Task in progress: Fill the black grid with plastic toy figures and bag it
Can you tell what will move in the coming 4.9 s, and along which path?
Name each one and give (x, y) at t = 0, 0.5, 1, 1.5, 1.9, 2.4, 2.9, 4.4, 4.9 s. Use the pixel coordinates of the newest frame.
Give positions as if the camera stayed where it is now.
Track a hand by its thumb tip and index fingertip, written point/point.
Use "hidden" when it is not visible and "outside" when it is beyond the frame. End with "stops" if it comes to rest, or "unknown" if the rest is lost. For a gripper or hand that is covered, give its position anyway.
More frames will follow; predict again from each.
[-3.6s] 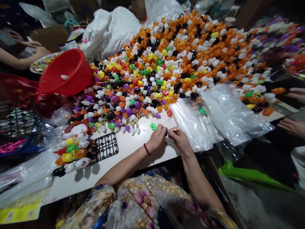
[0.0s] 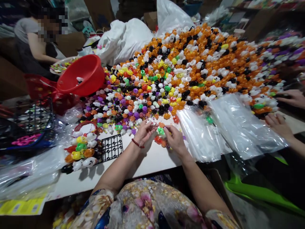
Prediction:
white toy figure with orange base: hidden (157, 131) (158, 135) (155, 146) (153, 154) stops
red toy figure: hidden hidden hidden hidden hidden hidden (165, 126) (158, 142) (158, 142)
black toy figure with white base: hidden hidden hidden hidden hidden hidden hidden (161, 116) (151, 129)
left hand: (154, 120)/(150, 123) (159, 125)/(154, 126) (162, 131)/(157, 131) (155, 135)/(153, 136) (154, 122)/(153, 124) (179, 125)/(177, 121) (169, 130)/(170, 125) (154, 134)/(156, 130) (150, 120)/(150, 125)
right hand: (165, 128)/(163, 127) (165, 135)/(162, 135) (162, 136)/(161, 137) (156, 118)/(154, 116) (171, 117)/(171, 116) (188, 131)/(186, 129) (176, 133)/(173, 127) (158, 118)/(159, 116) (158, 116)/(157, 115)

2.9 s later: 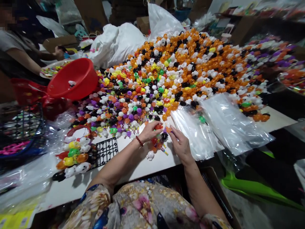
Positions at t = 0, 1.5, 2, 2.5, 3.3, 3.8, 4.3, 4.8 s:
red toy figure: (159, 127) (152, 143) stops
black toy figure with white base: hidden (156, 117) (145, 130) (142, 132) (147, 140) (145, 142) (142, 148) (142, 148)
left hand: (163, 130)/(164, 126) (149, 136)/(151, 131) (144, 122)/(144, 127) (139, 122)/(142, 132) (146, 129)/(145, 140) (146, 129)/(144, 135) (141, 122)/(138, 126) (139, 124)/(137, 128)
right hand: (169, 134)/(167, 127) (153, 119)/(153, 117) (152, 117)/(152, 116) (152, 134)/(149, 131) (147, 140)/(146, 142) (163, 118)/(161, 114) (153, 119)/(147, 115) (150, 129)/(148, 130)

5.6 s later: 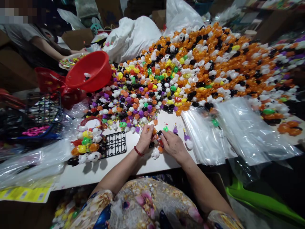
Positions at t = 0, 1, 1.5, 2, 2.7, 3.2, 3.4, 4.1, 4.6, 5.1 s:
black toy figure: (160, 134) (158, 136) (157, 132) (158, 133) (161, 136) (159, 137) (161, 139) (161, 138) (160, 140) (159, 141)
orange toy piece: (154, 132) (152, 131) (151, 130) (153, 132) (156, 136) (148, 136) (150, 137) (155, 135) (157, 138) (156, 138)
left hand: (154, 124)/(151, 130) (155, 128)/(153, 135) (150, 120)/(148, 129) (153, 125)/(151, 131) (159, 137)/(161, 137) (156, 137)/(154, 136) (159, 140)/(156, 138) (156, 130)/(156, 132) (157, 130)/(157, 134) (155, 132)/(154, 137)
right hand: (161, 136)/(159, 136) (158, 139)/(156, 142) (158, 133)/(155, 130) (159, 135)/(157, 130) (163, 138)/(160, 134) (160, 140)/(157, 132) (158, 142)/(156, 135) (161, 140)/(158, 135) (162, 142)/(157, 138) (160, 141)/(159, 141)

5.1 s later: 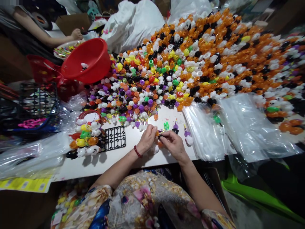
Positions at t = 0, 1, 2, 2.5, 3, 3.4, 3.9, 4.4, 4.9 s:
orange toy piece: (157, 134) hidden (149, 134) (149, 135) (149, 135) (151, 137) (155, 135) stops
left hand: (156, 127)/(155, 132) (156, 124)/(153, 131) (156, 134)/(157, 134) (155, 137)/(154, 137) (156, 139)/(154, 138) (156, 129)/(154, 133) (157, 130)/(155, 133) (156, 128)/(155, 132) (151, 126)/(152, 135)
right hand: (160, 137)/(160, 136) (156, 135)/(159, 139) (159, 135)/(155, 129) (162, 138)/(155, 134) (158, 141)/(153, 136) (160, 139)/(158, 141) (161, 137)/(158, 138) (160, 138)/(156, 135) (158, 140)/(154, 141)

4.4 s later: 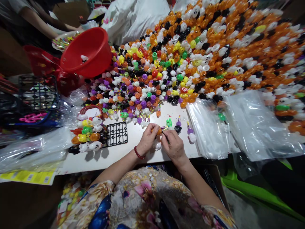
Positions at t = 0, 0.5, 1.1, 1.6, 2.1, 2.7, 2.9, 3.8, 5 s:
black toy figure: hidden hidden hidden hidden (157, 131) (159, 136) (161, 140) (164, 142) (174, 141)
orange toy piece: (159, 132) (157, 133) (158, 131) (155, 133) (150, 128) (142, 133) (147, 131) hidden hidden
left hand: (159, 125)/(158, 129) (154, 123)/(154, 132) (155, 123)/(155, 129) (155, 124)/(152, 132) (149, 116)/(151, 124) (142, 119)/(146, 129) (146, 122)/(147, 125) (156, 113)/(158, 113) (155, 89)/(155, 88)
right hand: (162, 135)/(158, 133) (161, 137)/(157, 138) (160, 133)/(160, 134) (158, 136)/(159, 138) (154, 134)/(153, 130) (152, 138)/(152, 133) (153, 137)/(152, 135) (161, 142)/(158, 142) (170, 141)/(167, 139)

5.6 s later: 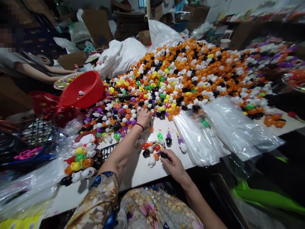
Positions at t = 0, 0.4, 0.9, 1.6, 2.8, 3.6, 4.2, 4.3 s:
black toy figure: (163, 155) (167, 146) (162, 151) (157, 156) (155, 155) (148, 143) hidden hidden
left hand: (150, 115)/(151, 117) (155, 130)/(158, 132) (158, 145)/(155, 152) (159, 145)/(154, 154) (154, 143)/(151, 154) (142, 136)/(142, 144) (143, 136)/(145, 139) (144, 136)/(146, 139)
right hand: (160, 158)/(158, 152) (166, 149)/(164, 142) (162, 154)/(160, 149) (157, 158)/(155, 153) (155, 156)/(156, 158) (159, 144)/(156, 140) (155, 126)/(154, 125) unknown

